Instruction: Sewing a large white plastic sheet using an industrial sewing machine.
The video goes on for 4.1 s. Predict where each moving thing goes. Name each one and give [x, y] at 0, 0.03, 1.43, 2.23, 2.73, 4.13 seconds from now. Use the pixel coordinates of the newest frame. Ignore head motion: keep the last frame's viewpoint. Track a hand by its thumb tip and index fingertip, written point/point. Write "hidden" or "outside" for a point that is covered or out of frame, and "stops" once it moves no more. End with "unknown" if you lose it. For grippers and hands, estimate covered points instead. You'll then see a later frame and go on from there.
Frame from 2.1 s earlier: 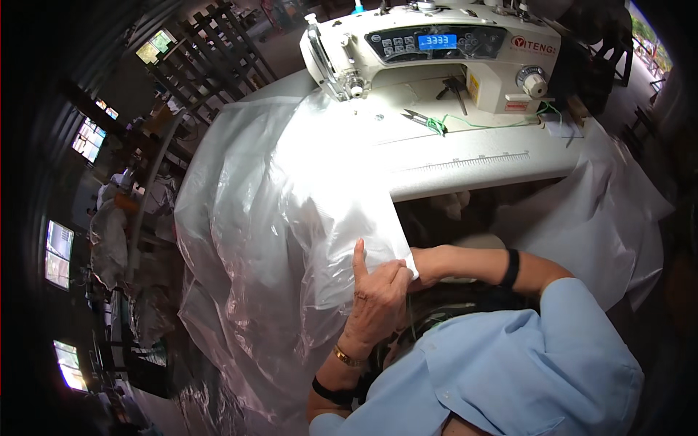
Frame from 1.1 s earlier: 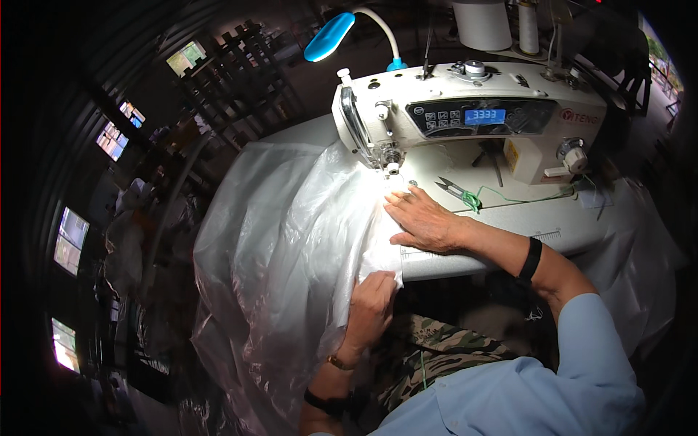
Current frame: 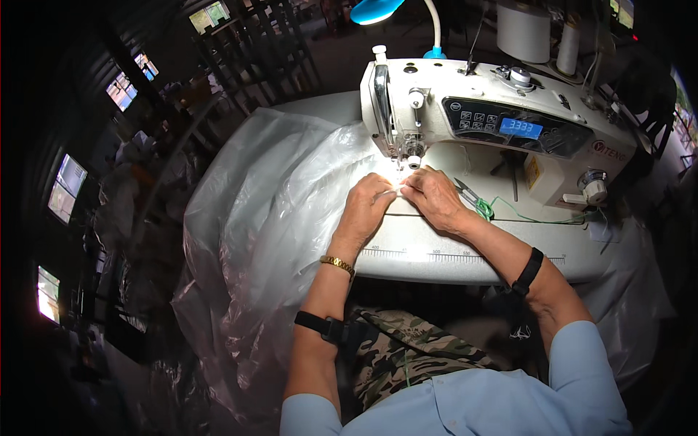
large translucent white plastic sheet: [273, 234] [273, 235] [271, 221] [259, 225] [256, 232] [276, 245]
left hand: [394, 195]/[391, 192] [393, 195]/[390, 192] [387, 194]/[388, 191] [383, 172]/[387, 160] [379, 165]/[379, 162] [217, 303]/[216, 285]
right hand: [405, 190]/[408, 189] [405, 189]/[407, 187] [419, 193]/[413, 190] [418, 189]/[419, 188] [426, 190]/[420, 179] [400, 286]/[401, 280]

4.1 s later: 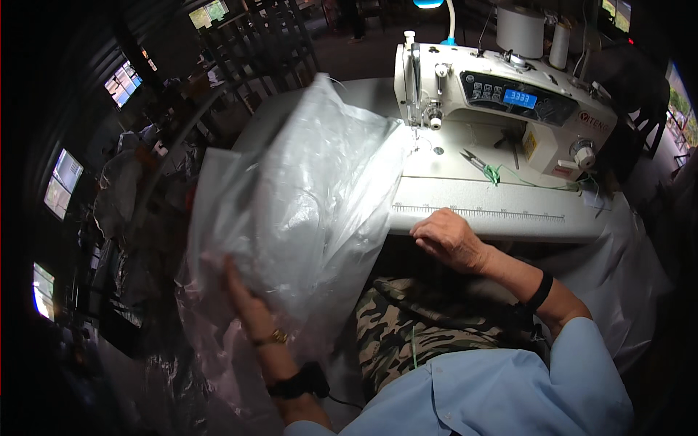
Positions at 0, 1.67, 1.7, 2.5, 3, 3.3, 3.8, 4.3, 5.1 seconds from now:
large translucent white plastic sheet: [294, 213] [281, 225] [281, 226] [300, 243] [303, 236] [311, 239] [309, 243] [307, 241] [305, 236]
left hand: [231, 269]/[229, 254] [301, 203]/[296, 191] [301, 203]/[296, 192] [297, 209]/[288, 195] [403, 268]/[395, 262] [411, 288]/[405, 283] [405, 294]/[405, 294] [400, 301]/[397, 296] [402, 319]/[403, 290]
right hand: [420, 243]/[421, 237] [325, 255]/[340, 261] [324, 256]/[341, 261] [419, 288]/[422, 309] [390, 300]/[390, 310] [408, 305]/[406, 310] [404, 318]/[404, 317] [416, 290]/[414, 282] [412, 175]/[407, 166]

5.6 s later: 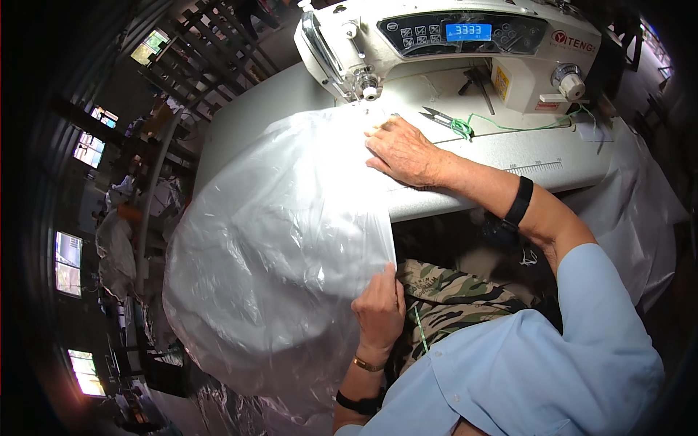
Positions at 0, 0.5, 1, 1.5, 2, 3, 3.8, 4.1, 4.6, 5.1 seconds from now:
large translucent white plastic sheet: [278, 240] [264, 212] [255, 215] [252, 228] [250, 240] [245, 239] [242, 247] [240, 250] [251, 243] [286, 252]
left hand: [393, 282]/[391, 265] [375, 195]/[373, 194] [309, 190]/[299, 176] unknown
right hand: [374, 166]/[375, 147] [377, 168]/[371, 147] [389, 152]/[377, 146] [371, 263]/[365, 256] [324, 290]/[330, 275] [339, 289]/[338, 282] [345, 224]/[351, 201] [345, 255]/[347, 241] [369, 311]/[373, 306] [426, 338]/[424, 336]

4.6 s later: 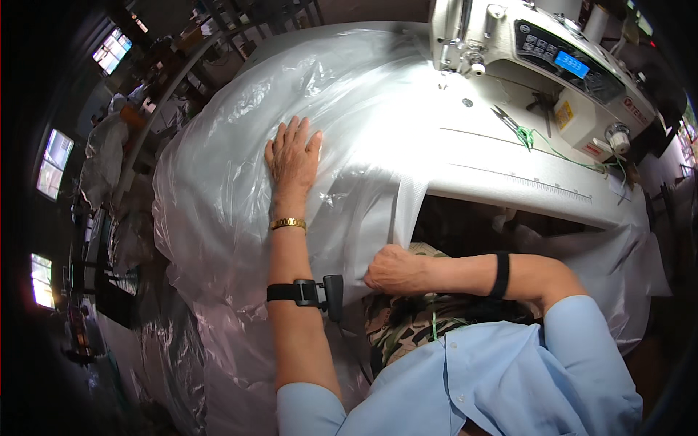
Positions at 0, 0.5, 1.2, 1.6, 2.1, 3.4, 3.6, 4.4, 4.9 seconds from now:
large translucent white plastic sheet: [273, 174] [315, 194] [311, 210] [304, 218] [311, 222] [317, 202] [324, 193] [319, 145] [316, 144]
left hand: [320, 135]/[304, 120] [316, 136]/[298, 120] [392, 248]/[385, 244] [395, 252]/[386, 257] [428, 292]/[427, 290] [408, 301]/[411, 281] [434, 296]/[439, 279] [434, 193]/[434, 188] [418, 139]/[414, 115]
right hand: [377, 283]/[383, 280] [436, 324]/[430, 322] [411, 297]/[408, 279] [436, 310]/[437, 297] [443, 293]/[444, 285] [432, 274]/[435, 272] [447, 158]/[451, 144] [442, 136]/[445, 126] [450, 127]/[449, 122]

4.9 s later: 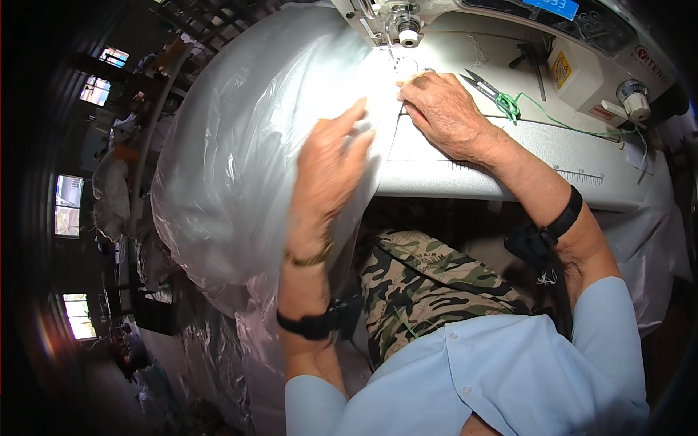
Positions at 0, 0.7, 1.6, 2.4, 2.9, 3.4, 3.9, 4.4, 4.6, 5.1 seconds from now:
large translucent white plastic sheet: [260, 169] [259, 191] [254, 198] [271, 202] [271, 216] [270, 215] [272, 230] [275, 215] [274, 219] [277, 249]
left hand: [366, 136]/[359, 106] [287, 150]/[274, 131] [287, 150]/[276, 130] [328, 229]/[310, 220] [351, 290]/[342, 290] [338, 298]/[333, 299] [373, 293]/[351, 277] [283, 284]/[280, 283] [345, 312]/[340, 302] [387, 309]/[391, 303]
right hand: [411, 108]/[410, 101] [340, 269]/[332, 274] [359, 263]/[344, 254] [392, 274]/[416, 275] [388, 283]/[391, 281] [382, 285]/[382, 286] [384, 285]/[386, 286] [386, 288]/[384, 285] [382, 296]/[378, 291] [396, 315]/[395, 305]

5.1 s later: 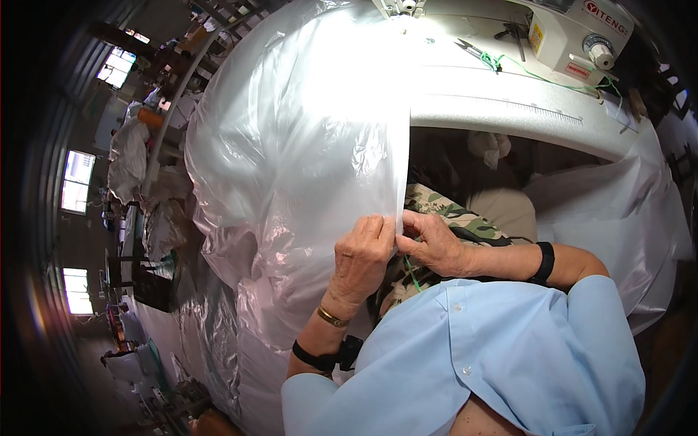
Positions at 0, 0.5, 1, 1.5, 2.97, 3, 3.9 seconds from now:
large translucent white plastic sheet: [292, 163] [287, 176] [290, 191] [294, 167] [273, 111] [272, 111] [271, 121]
left hand: [387, 231]/[391, 224] [390, 215]/[388, 229] [382, 242]/[382, 230] [395, 243]/[391, 215] [399, 79]/[398, 77] [399, 78]/[397, 76] [368, 52]/[370, 58]
right hand: [395, 239]/[395, 234] [392, 245]/[391, 235] [406, 97]/[403, 81] [401, 75]/[416, 64] [409, 76]/[401, 62] [409, 76]/[402, 62] [471, 76]/[483, 56]

